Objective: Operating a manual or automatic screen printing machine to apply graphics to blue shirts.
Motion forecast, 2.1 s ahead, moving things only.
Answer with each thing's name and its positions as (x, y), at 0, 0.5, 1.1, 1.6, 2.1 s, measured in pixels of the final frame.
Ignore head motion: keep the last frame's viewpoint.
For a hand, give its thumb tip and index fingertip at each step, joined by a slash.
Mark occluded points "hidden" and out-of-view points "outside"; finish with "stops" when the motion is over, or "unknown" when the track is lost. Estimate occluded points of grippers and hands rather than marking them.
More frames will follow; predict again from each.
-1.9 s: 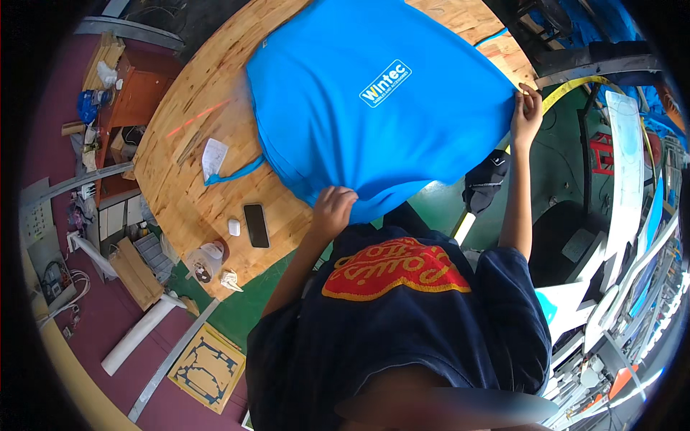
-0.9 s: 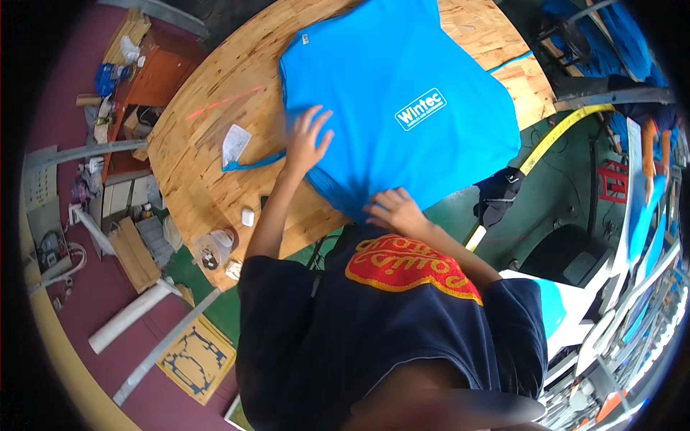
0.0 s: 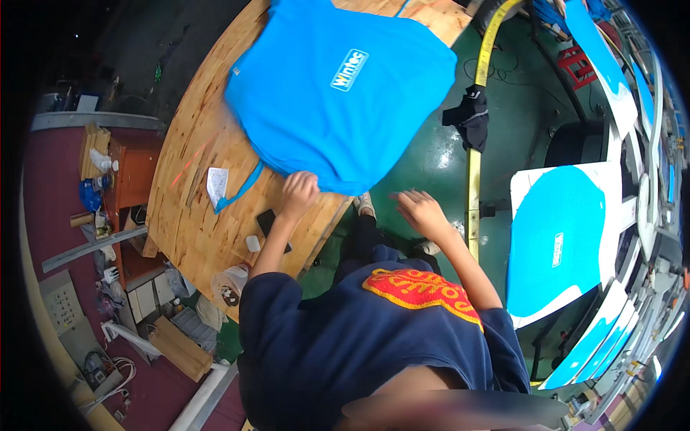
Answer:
blue Wintec fabric panel: (334, 86) (366, 94) (340, 88) (393, 92) (393, 92)
blue Wintec fabric panel: (555, 237) (555, 237) (555, 237) (555, 237) (569, 249)
left hand: (316, 180)/(314, 177) (308, 170)/(306, 168) (252, 163)/(248, 167) (322, 145)/(311, 128) (414, 202)/(415, 178)
right hand: (403, 209)/(400, 199) (571, 294)/(572, 290) (583, 229)/(579, 230) (593, 234)/(590, 237) (603, 291)/(601, 287)

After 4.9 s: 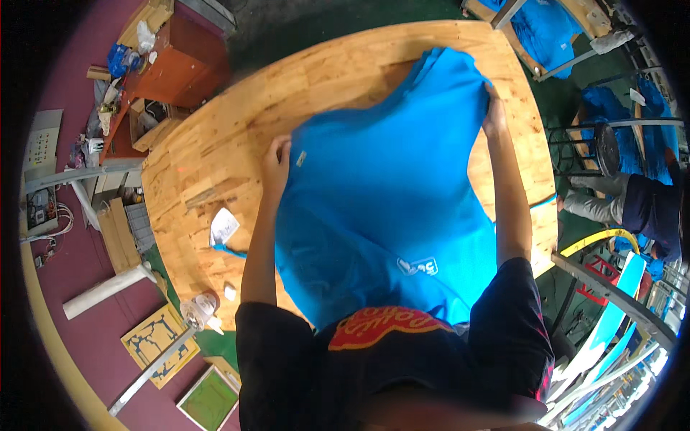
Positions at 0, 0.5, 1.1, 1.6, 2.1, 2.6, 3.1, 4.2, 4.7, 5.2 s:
blue Wintec fabric panel: (388, 205) (382, 250) (371, 289) (375, 294) (383, 263) (393, 237) (391, 236) (398, 233) outside outside
blue Wintec fabric panel: hidden hidden hidden outside outside outside outside outside (451, 368) (443, 421)
left hand: (291, 142)/(289, 137) (337, 322)/(340, 318) (335, 301)/(338, 299) (317, 313)/(320, 313) (284, 214)/(284, 207) (292, 139)/(285, 133) (284, 127)/(281, 126) (311, 257)/(301, 245) outside outside
right hand: (493, 85)/(482, 79) (480, 301)/(481, 299) (377, 330)/(381, 325) (363, 342)/(362, 340) (345, 334)/(346, 330) (319, 314)/(321, 310) (321, 314)/(320, 309) outside outside/(443, 423) outside

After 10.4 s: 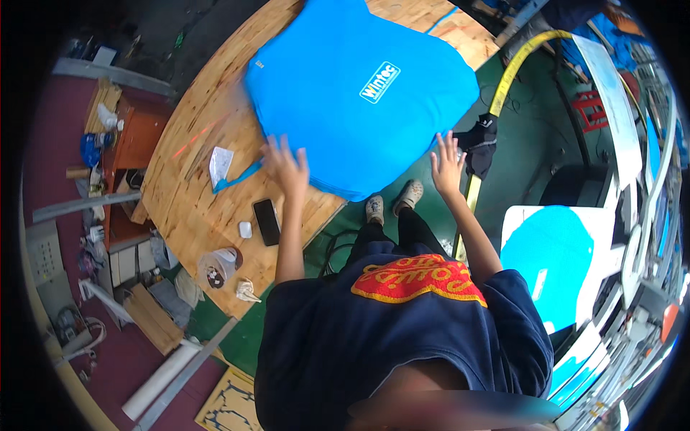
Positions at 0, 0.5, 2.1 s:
blue Wintec fabric panel: (548, 264) (548, 264) (607, 359)
left hand: (305, 151)/(287, 138) (433, 117)/(433, 92) (592, 295)/(603, 290)
right hand: (430, 154)/(435, 135) (472, 251)/(475, 238) (629, 379)/(635, 358)

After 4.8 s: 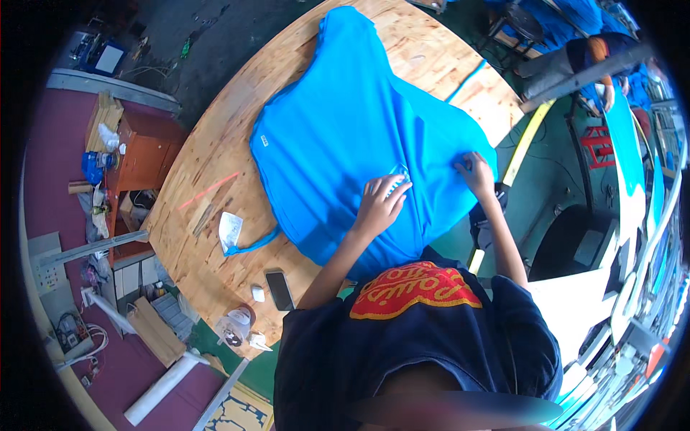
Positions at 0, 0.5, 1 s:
blue Wintec fabric panel: (361, 156) (376, 172) (373, 168)
left hand: (404, 198)/(409, 185) (363, 253)/(347, 235) (310, 235)/(301, 231)
right hand: (458, 165)/(467, 161) (497, 157)/(499, 158) (389, 257)/(388, 253)

